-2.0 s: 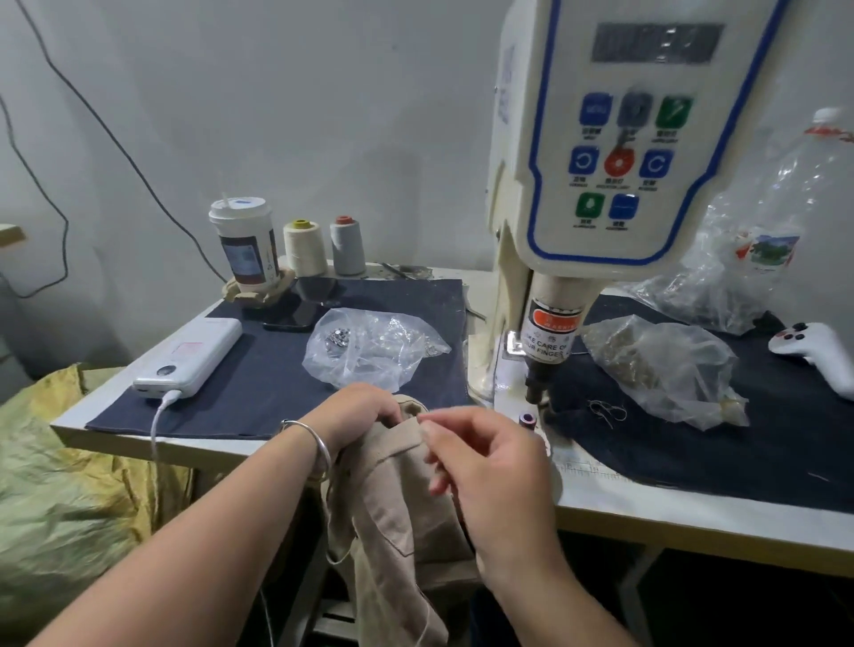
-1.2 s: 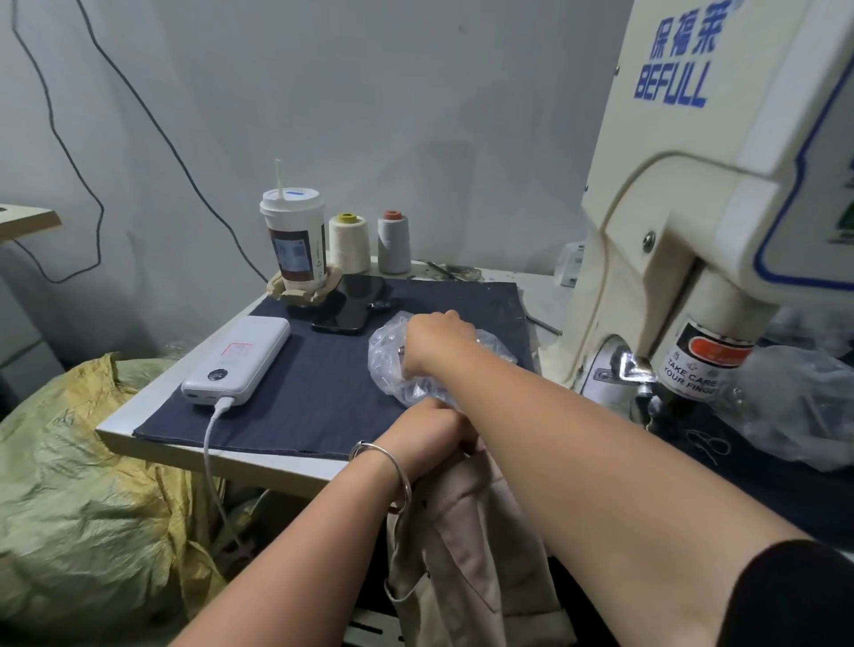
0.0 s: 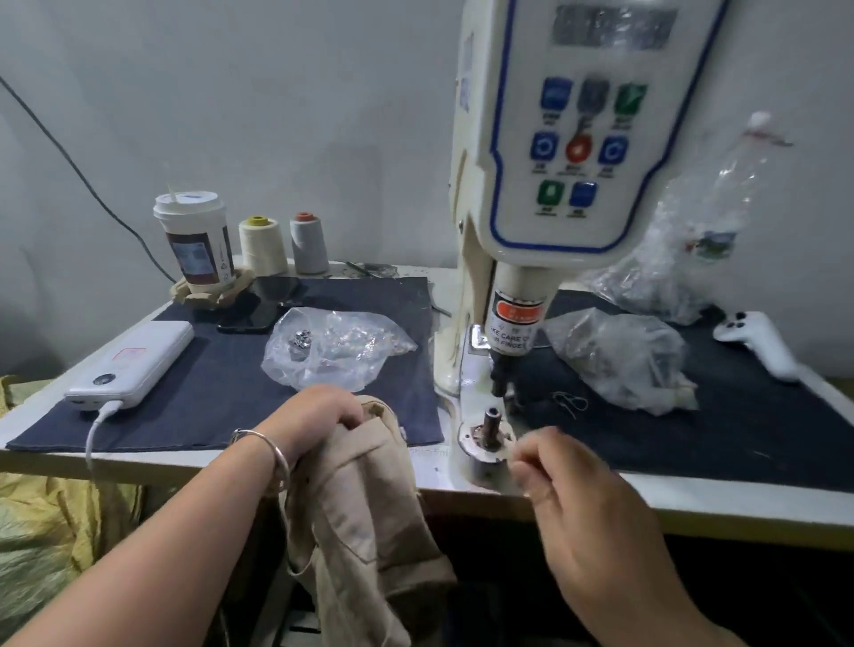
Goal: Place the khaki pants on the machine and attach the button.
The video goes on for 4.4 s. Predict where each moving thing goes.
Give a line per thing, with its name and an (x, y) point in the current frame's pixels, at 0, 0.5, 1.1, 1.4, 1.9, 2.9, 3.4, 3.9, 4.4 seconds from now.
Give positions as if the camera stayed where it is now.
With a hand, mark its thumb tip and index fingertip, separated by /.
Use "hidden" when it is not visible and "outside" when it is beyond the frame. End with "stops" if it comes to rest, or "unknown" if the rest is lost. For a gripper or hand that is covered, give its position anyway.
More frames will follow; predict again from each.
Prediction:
khaki pants: (363, 520) (372, 511) (373, 511) (370, 514) (373, 515) (371, 518) (372, 519) (413, 619) (560, 602)
small silver button part: hidden hidden hidden (620, 435) (511, 401) (504, 407) (504, 410) (516, 421) (516, 421)
left hand: (355, 434)/(352, 425) (365, 433)/(362, 416) (365, 433)/(361, 420) (364, 432)/(360, 418) (363, 429)/(361, 423) (364, 430)/(358, 414) (368, 419)/(363, 423) (466, 545)/(469, 561) (482, 585)/(482, 574)
right hand: (515, 453)/(519, 474) (628, 427)/(628, 436) (617, 443)/(626, 448) (612, 433)/(617, 440) (506, 406)/(512, 405) (496, 411)/(510, 410) (508, 412)/(507, 410) (494, 630)/(472, 450) (606, 536)/(559, 492)

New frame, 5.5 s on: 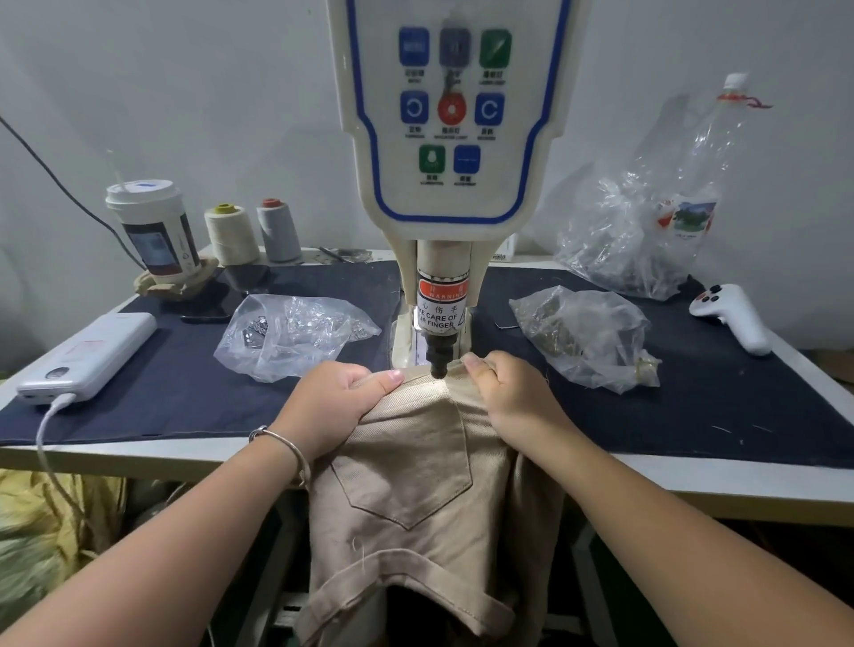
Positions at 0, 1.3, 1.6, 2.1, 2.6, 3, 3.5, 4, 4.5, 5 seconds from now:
khaki pants: (427, 500) (426, 506) (425, 508) (424, 510) (419, 514) (416, 544) (434, 615) (455, 598) (355, 495) (330, 468)
left hand: (399, 371)/(346, 400) (397, 382)/(347, 406) (400, 383)/(352, 412) (399, 382)/(354, 416) (398, 376)/(354, 408) (397, 393)/(348, 420) (417, 477)/(414, 479) (365, 546)/(445, 500) (311, 421)/(356, 388) (313, 406)/(326, 397)
right hand: (467, 348)/(487, 387) (474, 359)/(495, 395) (478, 366)/(492, 401) (478, 366)/(492, 400) (480, 359)/(494, 399) (469, 410)/(464, 451) (409, 450)/(421, 461) (574, 486)/(529, 472) (624, 366)/(599, 367) (570, 354)/(572, 360)

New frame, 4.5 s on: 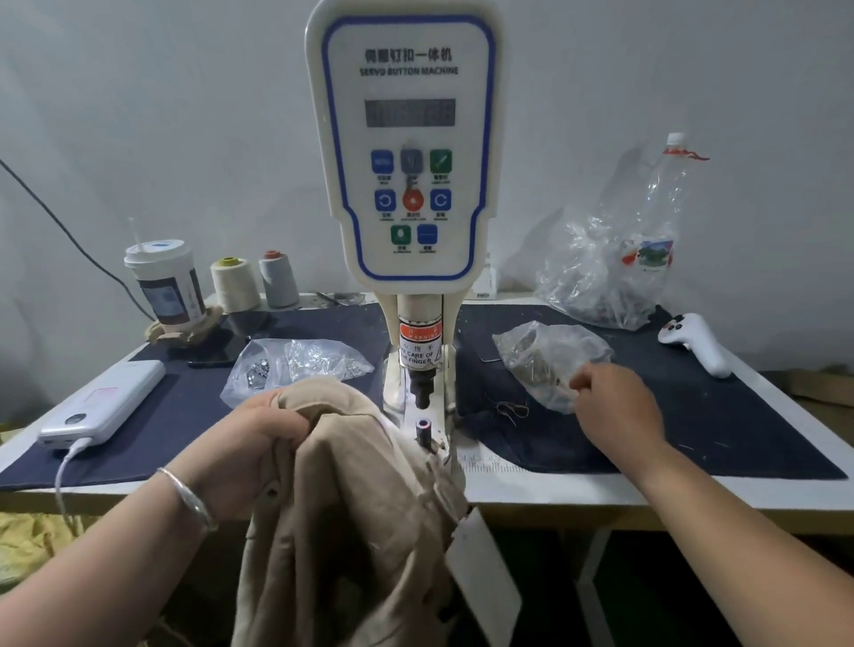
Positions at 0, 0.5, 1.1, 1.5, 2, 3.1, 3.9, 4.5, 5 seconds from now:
khaki pants: (350, 518) (328, 499) (330, 497) (336, 497) (337, 507) (325, 527) (328, 536) (293, 530) (280, 527)
left hand: (309, 451)/(349, 420) (311, 440)/(323, 431) (322, 437)/(336, 426) (323, 435)/(335, 422) (323, 436)/(339, 428) (326, 433)/(327, 422) (326, 433)/(329, 423) (276, 450)/(288, 439) (284, 438)/(288, 441)
right hand: (592, 391)/(571, 393) (546, 382)/(549, 387) (558, 377)/(544, 381) (554, 377)/(548, 379) (566, 365)/(561, 371) (421, 408)/(425, 418) (435, 408)/(422, 409) (299, 374)/(276, 373) (281, 363)/(288, 352)

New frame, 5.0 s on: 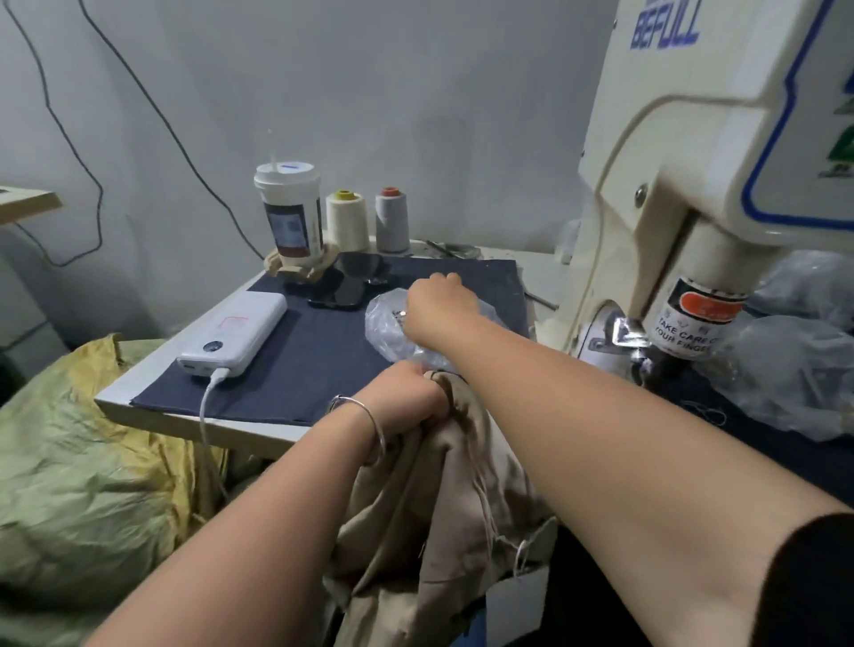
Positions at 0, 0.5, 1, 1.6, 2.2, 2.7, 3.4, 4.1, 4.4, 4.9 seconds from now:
khaki pants: (434, 507) (441, 509) (442, 514) (437, 514) (419, 543) (431, 522) (428, 506) (432, 510) (432, 515) (448, 519)
small silver button part: hidden hidden hidden hidden hidden hidden hidden (753, 453) (685, 405) (630, 412)
left hand: (436, 405)/(441, 410) (432, 408)/(433, 403) (435, 407)/(443, 403) (430, 407)/(436, 403) (435, 374)/(441, 361) (410, 414)/(424, 402) (408, 416)/(412, 405) (411, 414)/(419, 403) (404, 412)/(421, 405) (423, 418)/(430, 402)
right hand: (415, 316)/(418, 305) (412, 342)/(419, 326) (416, 344)/(421, 328) (423, 333)/(420, 324) (381, 308)/(379, 314) (769, 462)/(786, 473) (765, 449)/(735, 444) (751, 451)/(750, 452) (690, 407)/(702, 408) (625, 416)/(651, 411)

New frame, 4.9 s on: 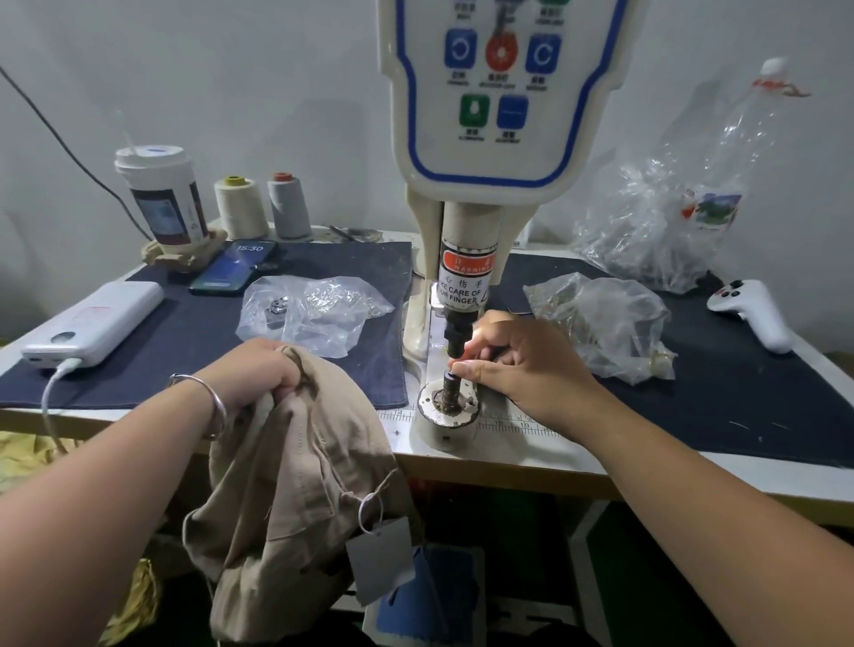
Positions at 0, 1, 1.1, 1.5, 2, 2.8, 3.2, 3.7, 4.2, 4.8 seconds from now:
khaki pants: (304, 483) (279, 526) (285, 542) (421, 581) (439, 493) (439, 489) (441, 500) (441, 500) (440, 499) (441, 490)
left hand: (277, 390)/(291, 376) (267, 457)/(298, 441) (278, 463)/(340, 437) (365, 513)/(403, 489) (405, 343)/(398, 382) (410, 350)/(369, 389) (410, 360)/(375, 397) (411, 359)/(375, 397) (405, 360)/(375, 397) (399, 341)/(369, 382)
right hand: (449, 371)/(459, 363) (460, 454)/(457, 432) (408, 521)/(417, 403) (525, 559)/(452, 505) (497, 348)/(498, 374) (503, 354)/(532, 389) (512, 370)/(521, 390) (520, 374)/(528, 400) (518, 382)/(527, 404) (515, 338)/(526, 367)

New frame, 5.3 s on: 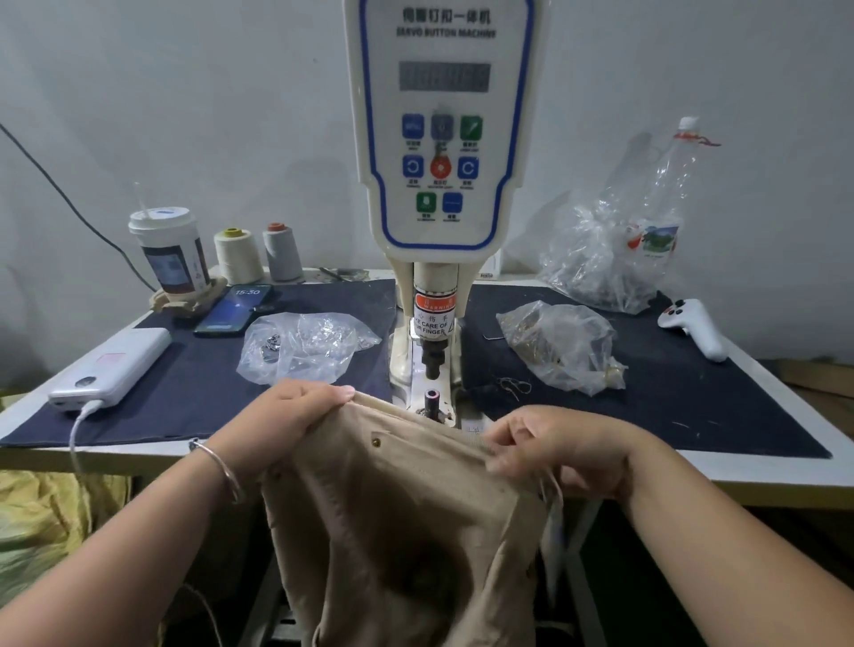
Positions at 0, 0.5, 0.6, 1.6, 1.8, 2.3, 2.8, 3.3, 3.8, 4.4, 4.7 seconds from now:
khaki pants: (407, 523) (459, 523) (478, 530) (349, 476) (351, 481) (351, 486) (353, 486) (354, 486) (354, 495) stops
small brass button cap: hidden hidden hidden hidden hidden hidden hidden (539, 339) (438, 374) stops
left hand: (361, 389)/(336, 417) (440, 525)/(447, 490) (437, 522)/(432, 513) (340, 401)/(345, 412) (341, 403)/(343, 414) stops
right hand: (478, 479)/(462, 484) (470, 448)/(421, 444) (481, 471)/(433, 444) (561, 364)/(572, 353) (558, 353)/(552, 355) (558, 358)/(549, 359) (561, 363)/(564, 357) (538, 338)/(539, 343) (429, 376)/(453, 386) (435, 386)/(439, 380) (453, 385)/(438, 380)

